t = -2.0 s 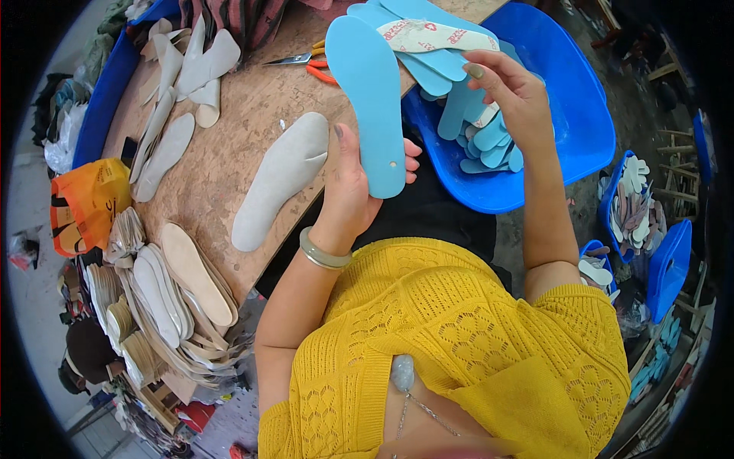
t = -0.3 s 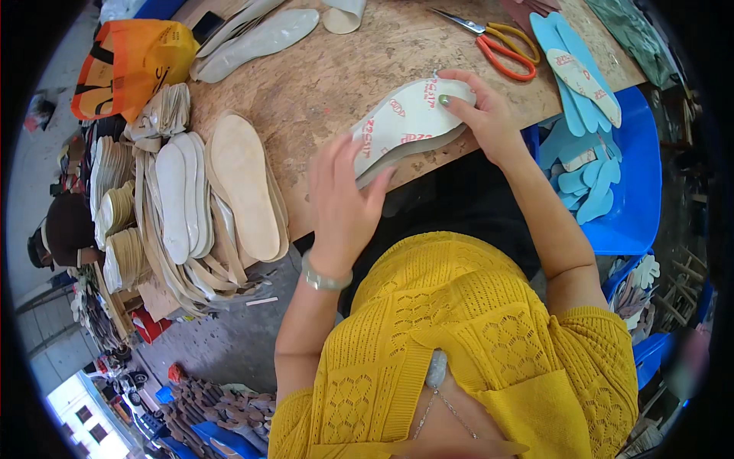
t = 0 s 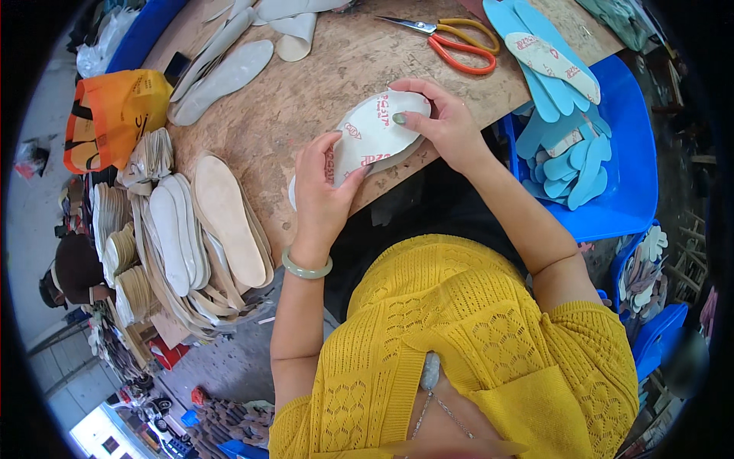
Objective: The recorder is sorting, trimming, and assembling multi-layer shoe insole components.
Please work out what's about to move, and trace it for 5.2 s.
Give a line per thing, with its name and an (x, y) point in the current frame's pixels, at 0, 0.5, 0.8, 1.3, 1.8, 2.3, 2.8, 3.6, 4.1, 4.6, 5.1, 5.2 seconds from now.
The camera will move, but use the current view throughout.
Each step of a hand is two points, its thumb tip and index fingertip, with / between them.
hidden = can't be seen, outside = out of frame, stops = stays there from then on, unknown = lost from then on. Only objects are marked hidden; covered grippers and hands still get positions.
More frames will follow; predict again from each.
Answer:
blue insole with printed white back: (369, 135) (372, 131) (360, 126) (173, 183) (242, 138) (405, 21) (408, 25) (420, 34) (423, 44) (414, 16) (452, 47) (462, 35)
beige and white insole cover: (392, 161) (392, 161) (392, 161) (339, 147) (345, 144) (357, 140) stops
left hand: (363, 171)/(340, 138) (355, 170)/(341, 140) (351, 168)/(327, 137) (189, 194)/(170, 182) (213, 158)/(227, 120) (364, 403)/(506, 439) outside (344, 452)/(467, 438) (442, 250)/(456, 247) (407, 200)/(392, 175) (424, 228)/(434, 204) (436, 220)/(448, 198)
right hand: (403, 119)/(393, 91) (401, 113)/(388, 78) (520, 31)/outside (405, 141)/(387, 114) (386, 141)/(369, 128) (434, 81)/(426, 67) (435, 79)/(427, 64) (447, 69)/(439, 53) (447, 61)/(436, 44) (448, 70)/(437, 53) (485, 78)/(478, 56) (489, 71)/(503, 45)

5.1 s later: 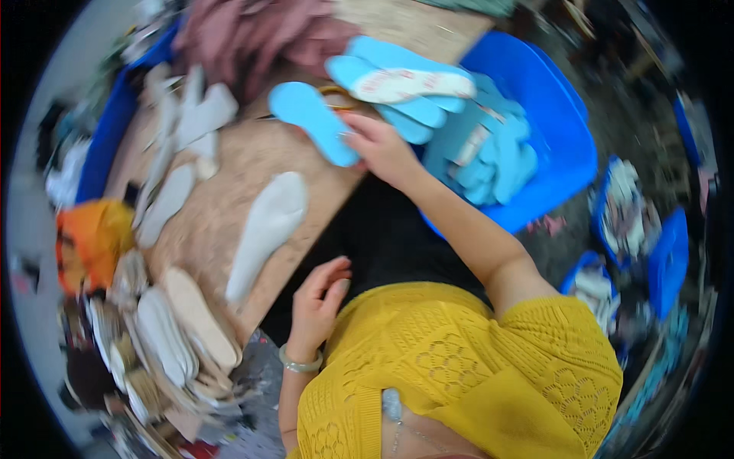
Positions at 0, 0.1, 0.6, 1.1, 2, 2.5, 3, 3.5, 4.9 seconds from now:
beige and white insole cover: (267, 231) (267, 231) (267, 231) (267, 231) (267, 231) (270, 205) (302, 251) (307, 244) (295, 243)
blue insole with printed white back: hidden (507, 151) (504, 163) (517, 142) (258, 252) (277, 146) (265, 149) (265, 149) (292, 114)
left hand: (343, 283)/(344, 260) (345, 274)/(348, 252) (378, 251)/(388, 227) (427, 246)/(419, 186) (266, 283)/(226, 256) (295, 233)/(288, 218) (264, 218)/(274, 218) (266, 215)/(270, 221) (278, 309)/(265, 294)
right hand: (340, 137)/(333, 118) (338, 130)/(340, 101) (494, 140)/(509, 125) (533, 109)/(533, 100) (316, 251)/(278, 214) (310, 145)/(311, 120) (288, 218)/(287, 209) (296, 221)/(291, 214) (309, 125)/(306, 106)

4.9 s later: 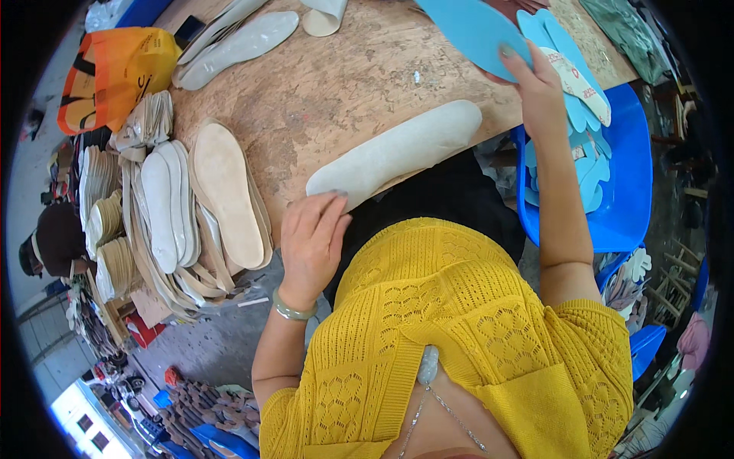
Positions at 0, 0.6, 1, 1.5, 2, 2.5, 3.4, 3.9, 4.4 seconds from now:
beige and white insole cover: (396, 154) (402, 156) (385, 125) (388, 140) (387, 142) (387, 142) (401, 162) (400, 163) (420, 157)
blue insole with printed white back: (476, 31) (433, 51) (460, 63) (413, 64) (374, 43) (347, 113) (392, 137) (390, 135) (405, 127)
left hand: (345, 220)/(342, 196) (348, 204)/(329, 195) (324, 142)/(301, 111) (318, 169)/(329, 138) (315, 158)/(321, 133) (262, 156)/(273, 131) (338, 214)/(324, 196) (336, 213)/(323, 197) (392, 162)/(376, 125)
right hand: (497, 55)/(496, 35) (472, 88)/(453, 70) (484, 86)/(466, 61) (445, 76)/(424, 51) (478, 82)/(449, 57) (416, 56)/(397, 36) (452, 94)/(441, 80) (452, 95)/(442, 85) (444, 100)/(434, 87)

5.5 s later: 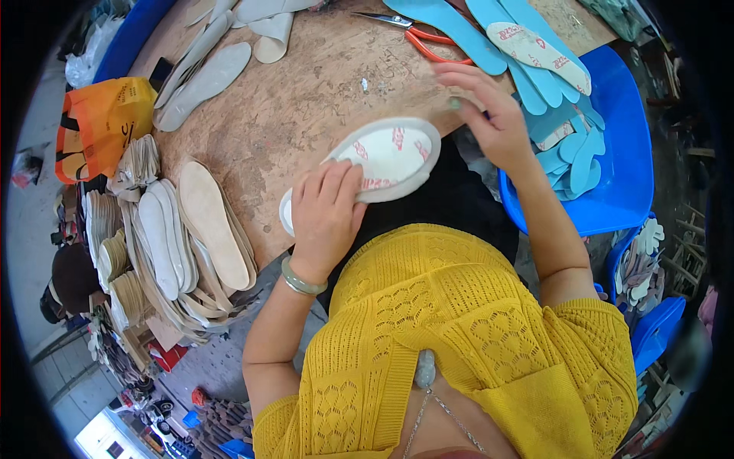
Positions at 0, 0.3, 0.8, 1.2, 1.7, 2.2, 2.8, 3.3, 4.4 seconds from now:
beige and white insole cover: (373, 189) (385, 146) (377, 143) (378, 154) (372, 156) (262, 189) (209, 237) stops
beige and white insole cover: (205, 85) (205, 85) (205, 85) (205, 85) (205, 85) (205, 85) (205, 85) (204, 85) (390, 135)
left hand: (368, 198)/(356, 161) (376, 162)/(377, 153) (347, 91)/(347, 94) (336, 91)/(351, 88) (338, 123)/(349, 134) (233, 195)/(234, 183) (240, 139)/(226, 120) (230, 82)/(221, 70) (359, 103)/(354, 86)
right hand: (458, 105)/(442, 79) (423, 126)/(402, 98) (389, 103)/(378, 101) (394, 93)/(381, 91) (380, 67)/(372, 64) (326, 174)/(311, 176) (450, 119)/(436, 111) (438, 137)/(428, 131) (415, 65)/(398, 47)

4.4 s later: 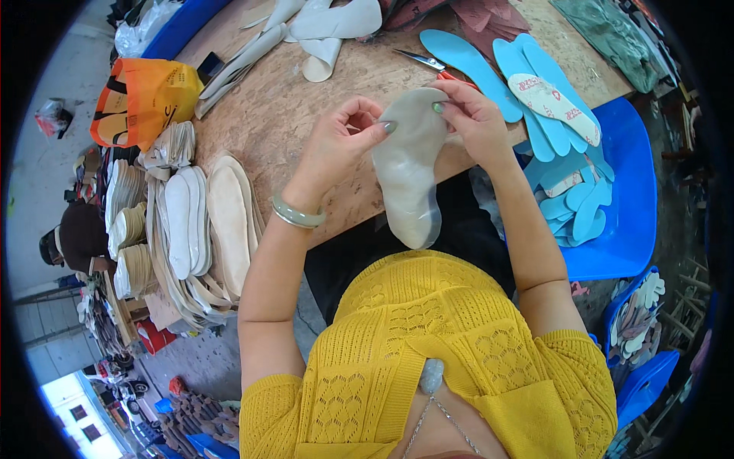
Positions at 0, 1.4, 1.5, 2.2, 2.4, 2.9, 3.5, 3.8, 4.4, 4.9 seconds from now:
beige and white insole cover: (409, 164) (421, 175) (423, 176) (364, 89) (359, 117) (395, 180) (384, 160) (381, 161) (369, 186) (369, 186)
clear plastic film: hidden hidden hidden (451, 189) (526, 292) hidden hidden hidden hidden hidden
blue insole with printed white back: hidden hidden hidden hidden hidden hidden hidden hidden (624, 195) (536, 86)
left hand: (386, 133)/(385, 117) (404, 157)/(408, 118) (405, 156)/(409, 118) (299, 41)/(312, 36) (287, 34)/(301, 27) (365, 153)/(371, 128) (324, 174)/(309, 164) (317, 183)/(308, 174) (352, 231)/(342, 196) (349, 225)/(323, 190)
right hand: (439, 105)/(426, 87) (435, 122)/(426, 127) (435, 122)/(425, 126) (473, 243)/(471, 242) (538, 300)/(537, 297) (396, 124)/(394, 95) (427, 138)/(426, 126) (571, 191)/(582, 184) (623, 220)/(632, 211) (607, 167)/(618, 135)

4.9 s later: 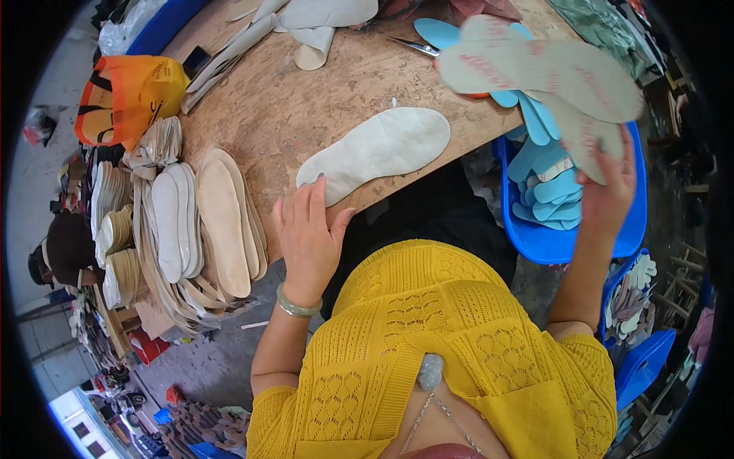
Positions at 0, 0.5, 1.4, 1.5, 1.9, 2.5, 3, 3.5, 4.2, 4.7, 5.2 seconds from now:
beige and white insole cover: (374, 150) (374, 150) (374, 150) (374, 150) (374, 150) (374, 150) (374, 150) (374, 150) (383, 138) (401, 144) (373, 145)
blue insole with printed white back: (539, 72) (523, 113) (380, 127) (369, 131) (375, 154) (372, 155) (379, 144) (383, 145) (372, 144) (375, 136) (356, 141)
blue insole with printed white back: (580, 129) (553, 162) (559, 218) stops
left hand: (352, 212)/(325, 175) (444, 152)/(460, 109) (364, 200)/(353, 176) (351, 212)/(342, 188) (333, 236)/(318, 209) (337, 224)/(318, 200) (371, 179)/(363, 142) (368, 179)/(368, 143) (402, 172)/(408, 162) (375, 86)/(380, 83) (347, 92)/(358, 87)
right hand: (609, 151)/(618, 122) (580, 169)/(584, 135) (465, 103)/(459, 79) (434, 106)/(428, 87) (421, 118)/(420, 99) (416, 124)/(416, 106) (409, 134)/(417, 95) (413, 139)/(417, 95) (471, 123)/(468, 111) (396, 95)/(382, 79) (377, 91)/(364, 76)

